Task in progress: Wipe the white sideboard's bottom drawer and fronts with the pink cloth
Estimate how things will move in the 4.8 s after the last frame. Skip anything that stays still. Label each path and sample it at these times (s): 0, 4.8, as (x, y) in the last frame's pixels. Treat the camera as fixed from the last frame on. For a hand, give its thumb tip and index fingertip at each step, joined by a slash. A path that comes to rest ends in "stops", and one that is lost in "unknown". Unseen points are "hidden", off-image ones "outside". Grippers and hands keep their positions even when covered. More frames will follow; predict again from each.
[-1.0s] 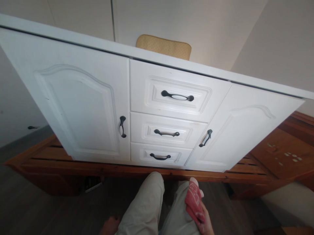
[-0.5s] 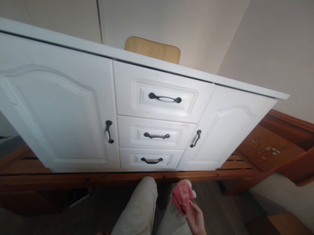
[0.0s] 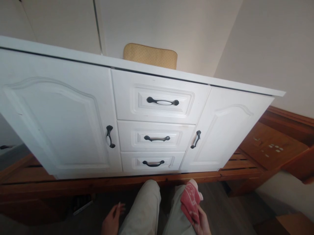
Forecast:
pink cloth: (191, 200) (143, 160)
right hand: (193, 205)/(194, 208) (146, 158)/(142, 155)

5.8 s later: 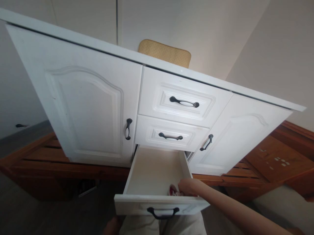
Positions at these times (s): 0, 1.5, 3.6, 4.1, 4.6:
pink cloth: (175, 191) (182, 191) (201, 195) (201, 201) (199, 197)
white drawer with black handle: (162, 195) (162, 195) hidden (171, 186) (169, 173)
right hand: (187, 195)/(184, 198) (188, 193)/(187, 193) (198, 207)/(199, 203) (201, 202)/(200, 202) (197, 202)/(197, 197)

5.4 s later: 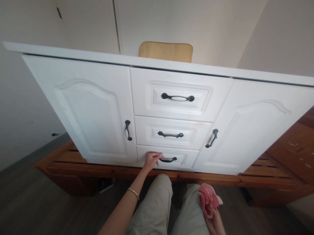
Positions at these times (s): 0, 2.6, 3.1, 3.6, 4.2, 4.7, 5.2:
pink cloth: (209, 199) (206, 162) (198, 199) (196, 196) (196, 196) (199, 187) (204, 175)
white drawer with black handle: (168, 158) (166, 157) (166, 157) (166, 158) (166, 163) (164, 192) (166, 194)
right hand: (206, 203)/(206, 197) (205, 164)/(211, 162) (202, 198)/(202, 195) (198, 195)/(197, 192) (199, 196)/(200, 191) unknown

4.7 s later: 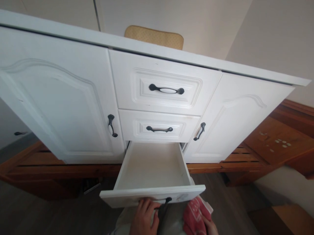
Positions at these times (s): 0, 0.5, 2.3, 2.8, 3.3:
pink cloth: (188, 178) (192, 167) hidden (171, 182) hidden
left hand: (155, 211)/(161, 205) (109, 223)/(114, 221) (120, 210)/(124, 211) (121, 209)/(124, 212) (121, 208)/(123, 208)

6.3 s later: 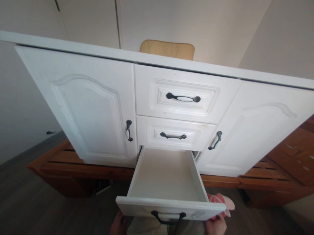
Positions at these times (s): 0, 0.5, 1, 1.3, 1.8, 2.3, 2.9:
pink cloth: (220, 204) (215, 195) (212, 197) (208, 197) (208, 196) (208, 189) (150, 150)
white drawer with black handle: (169, 198) (170, 188) (170, 178) (169, 160) stops
right hand: (204, 207)/(202, 197) (214, 207)/(215, 208) (212, 202)/(210, 197) (210, 201)/(212, 198) (210, 201)/(211, 197) (207, 187)/(209, 190) (150, 157)/(149, 154)

